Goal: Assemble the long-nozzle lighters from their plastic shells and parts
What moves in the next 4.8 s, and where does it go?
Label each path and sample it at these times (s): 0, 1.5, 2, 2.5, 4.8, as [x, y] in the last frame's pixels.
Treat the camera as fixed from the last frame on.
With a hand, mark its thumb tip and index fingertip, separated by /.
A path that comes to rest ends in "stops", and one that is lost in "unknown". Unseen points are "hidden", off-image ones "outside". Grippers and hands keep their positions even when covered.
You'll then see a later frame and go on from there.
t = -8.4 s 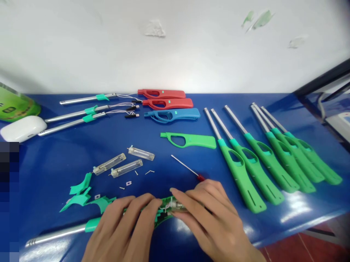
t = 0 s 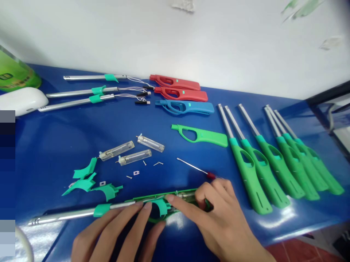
green lighter body with long metal nozzle: [156, 203] hidden hidden [145, 215] [150, 233]
green plastic shell half: [201, 135] [202, 134] [205, 143] [167, 214] [173, 235]
right hand: [200, 198]/[166, 196] [222, 146]/[203, 131] [239, 163]/[206, 137] [205, 221]/[174, 198] [197, 248]/[179, 214]

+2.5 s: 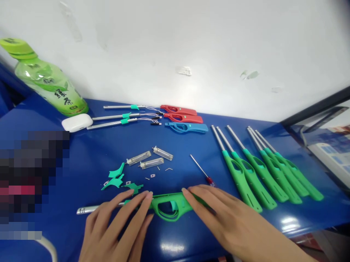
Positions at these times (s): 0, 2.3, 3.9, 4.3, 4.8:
green lighter body with long metal nozzle: [163, 205] [166, 222] hidden hidden hidden
green plastic shell half: [179, 203] [185, 221] hidden hidden hidden
small metal screw: [171, 170] [171, 170] [171, 170] [171, 170] [178, 170]
right hand: [208, 210]/[184, 192] [203, 230]/[188, 207] [207, 194]/[195, 187] [177, 174]/[173, 169] [183, 167]/[180, 171]

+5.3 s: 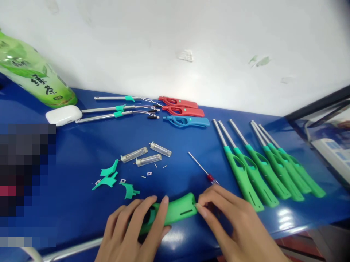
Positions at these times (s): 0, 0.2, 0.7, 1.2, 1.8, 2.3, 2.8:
small metal screw: [195, 205] [193, 202] hidden hidden [192, 203] [191, 202] [190, 199]
screwdriver with red and clear handle: [208, 175] [208, 175] [208, 175] [208, 175] [210, 177] [199, 195] [202, 197]
right hand: [202, 201]/[198, 213] [200, 200]/[197, 212] [194, 198]/[197, 212] [193, 195]/[200, 210] [210, 185]/[215, 182] [219, 194]/[222, 182] [201, 226]/[203, 224]

